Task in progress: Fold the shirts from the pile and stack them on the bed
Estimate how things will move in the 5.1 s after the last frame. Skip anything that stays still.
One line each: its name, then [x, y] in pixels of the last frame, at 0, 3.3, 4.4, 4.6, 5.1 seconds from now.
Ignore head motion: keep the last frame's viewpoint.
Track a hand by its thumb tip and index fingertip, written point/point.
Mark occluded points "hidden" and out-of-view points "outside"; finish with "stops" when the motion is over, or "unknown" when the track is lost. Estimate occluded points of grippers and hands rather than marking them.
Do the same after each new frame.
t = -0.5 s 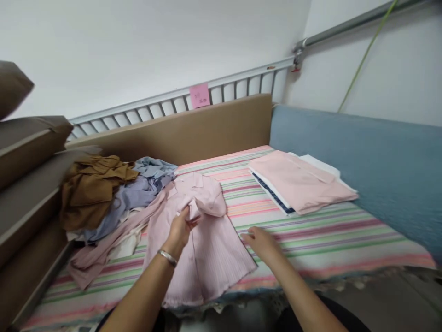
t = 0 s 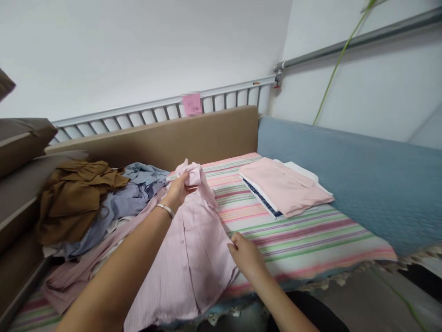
light pink ribbed button-up shirt: [188, 251] [186, 221] [186, 223] [189, 224] [189, 220]
left hand: [188, 173]/[191, 171] [195, 179]/[194, 180] [197, 177]/[194, 178] [197, 179]/[197, 178] [201, 189]/[201, 187]

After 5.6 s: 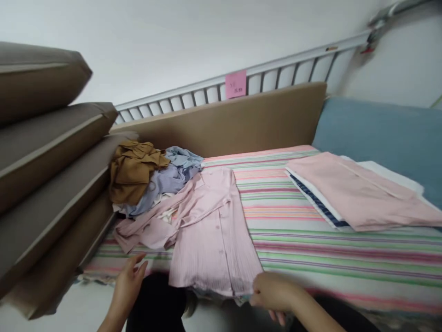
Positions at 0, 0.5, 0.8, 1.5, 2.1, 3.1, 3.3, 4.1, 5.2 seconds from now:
light pink ribbed button-up shirt: [213, 229] [208, 229] [206, 231] [203, 225] [203, 223] [206, 224] [207, 224] [205, 227] [204, 228]
left hand: [145, 260]/[146, 253] [165, 247]/[163, 237] [150, 247]/[156, 242] [164, 239]/[171, 234] [169, 236]/[171, 228] [162, 244]/[167, 240] [174, 250]/[178, 248] [178, 240]/[175, 242] [164, 230]/[166, 234]
right hand: [253, 303]/[267, 316] outside [231, 321]/[228, 324] [189, 240]/[188, 229] [175, 234]/[167, 230] [208, 241]/[205, 237] [209, 249]/[206, 240] [176, 256]/[171, 254] [168, 245]/[163, 240]

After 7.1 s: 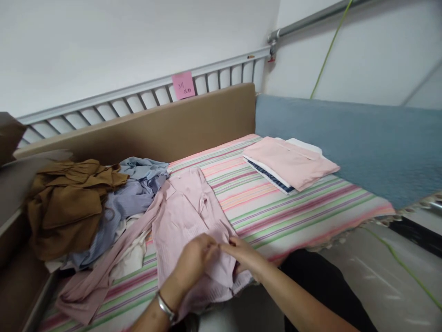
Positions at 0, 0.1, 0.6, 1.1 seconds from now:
left hand: [211, 244]/[216, 243] [193, 224]/[202, 219] [188, 192]/[191, 195] [193, 181]/[195, 183]
right hand: [219, 244]/[222, 246] [223, 248]/[224, 244] [230, 257]/[218, 242] [239, 267]/[225, 254]

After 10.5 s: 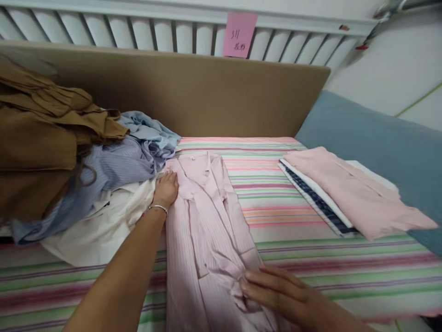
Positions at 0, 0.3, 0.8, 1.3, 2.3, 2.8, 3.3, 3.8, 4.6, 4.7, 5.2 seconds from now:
light pink ribbed button-up shirt: [209, 235] [210, 239] [215, 253] [212, 274] [214, 278] [205, 288] [208, 274] [210, 257] [208, 257] [207, 250] [209, 253]
left hand: [175, 182]/[176, 174] [174, 182]/[175, 173] [174, 196]/[176, 187] outside outside outside outside outside/[198, 326] outside [190, 323]/[190, 305] [202, 278]/[202, 287]

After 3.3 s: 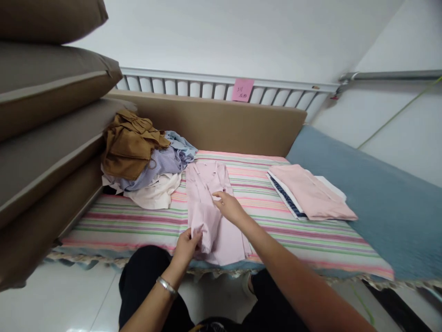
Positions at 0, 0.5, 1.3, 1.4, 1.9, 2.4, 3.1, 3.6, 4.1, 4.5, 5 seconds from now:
light pink ribbed button-up shirt: [213, 210] [215, 203] [213, 205] [213, 205] [214, 206] [213, 208] [214, 208] [214, 210] [213, 212] [216, 223] [224, 260]
left hand: [204, 232]/[203, 236] [211, 233]/[207, 225] [215, 231]/[218, 227] [204, 222]/[204, 219] [210, 213]/[209, 218] [203, 215]/[203, 218] [203, 215]/[201, 218] [187, 237]/[184, 241] [196, 242]/[191, 249] [197, 256]/[192, 260] unknown
right hand: [215, 202]/[211, 201] [215, 245]/[215, 223] [232, 231]/[227, 215] [235, 232]/[233, 216] [240, 231]/[240, 217] [231, 242]/[230, 227] [227, 240]/[222, 229] [251, 238]/[249, 231] [236, 241]/[237, 243] [244, 252]/[240, 245] [269, 306]/[252, 293]

